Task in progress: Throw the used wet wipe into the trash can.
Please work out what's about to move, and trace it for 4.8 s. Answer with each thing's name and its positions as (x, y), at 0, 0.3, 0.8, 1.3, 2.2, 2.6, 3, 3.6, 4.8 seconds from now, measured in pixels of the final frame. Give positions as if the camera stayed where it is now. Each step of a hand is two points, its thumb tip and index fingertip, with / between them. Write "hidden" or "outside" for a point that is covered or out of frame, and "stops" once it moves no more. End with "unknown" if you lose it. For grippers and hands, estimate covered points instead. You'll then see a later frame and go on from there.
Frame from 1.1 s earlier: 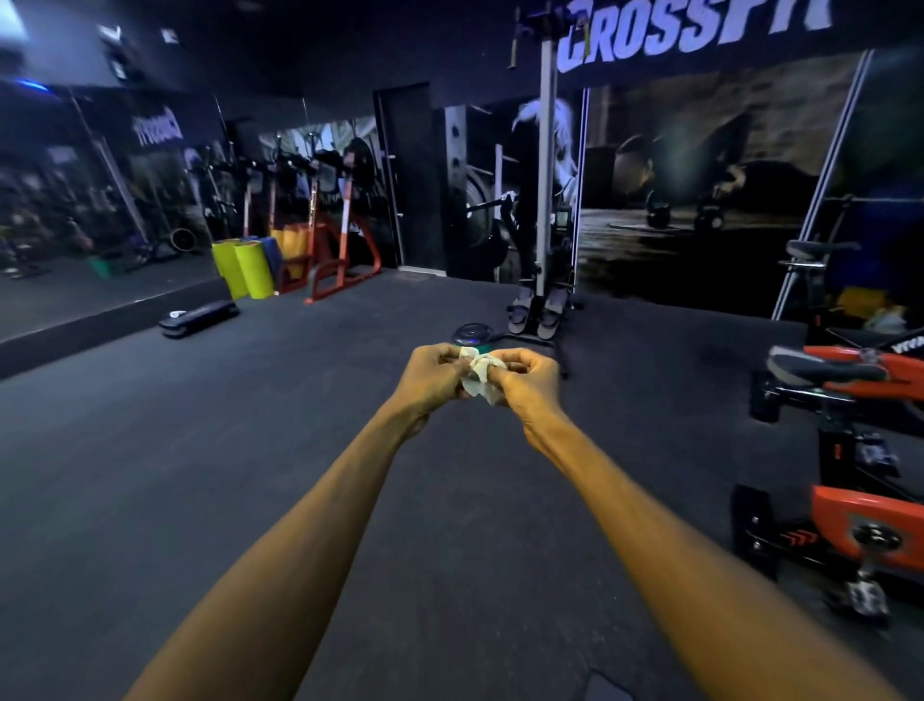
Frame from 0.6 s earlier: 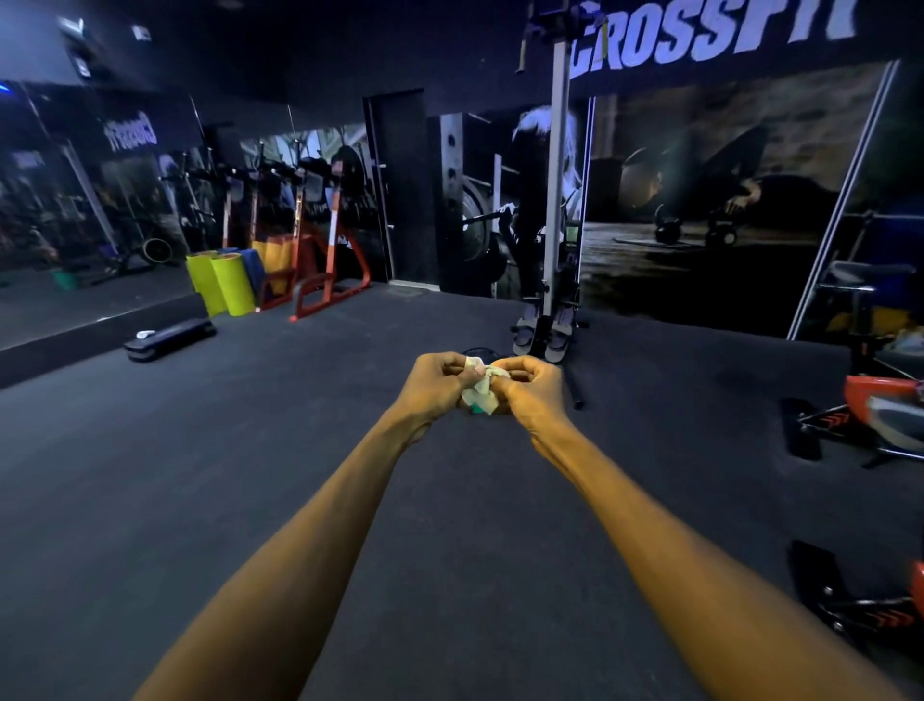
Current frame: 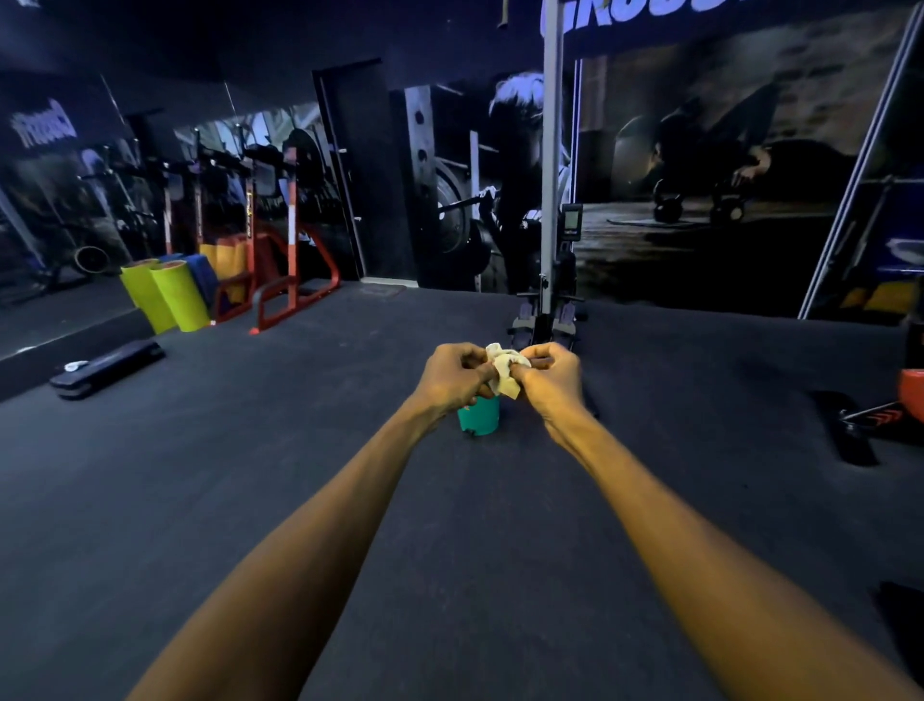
crumpled white wet wipe: (504, 369) (467, 315) (439, 291) (440, 280) (451, 275) (458, 275) (458, 277) (457, 300) (460, 333)
left hand: (489, 363)/(490, 363) (459, 315)/(461, 316) (434, 292)/(435, 293) (433, 284)/(438, 283) (448, 278)/(452, 278) (456, 279)/(459, 279) (457, 281)/(458, 280) (457, 303)/(457, 301) (454, 333)/(458, 330)
right hand: (503, 365)/(513, 355) (468, 317)/(475, 310) (447, 288)/(449, 285) (444, 282)/(447, 276) (451, 276)/(452, 270) (456, 276)/(458, 271) (457, 278)/(459, 274) (460, 303)/(460, 298) (472, 331)/(470, 332)

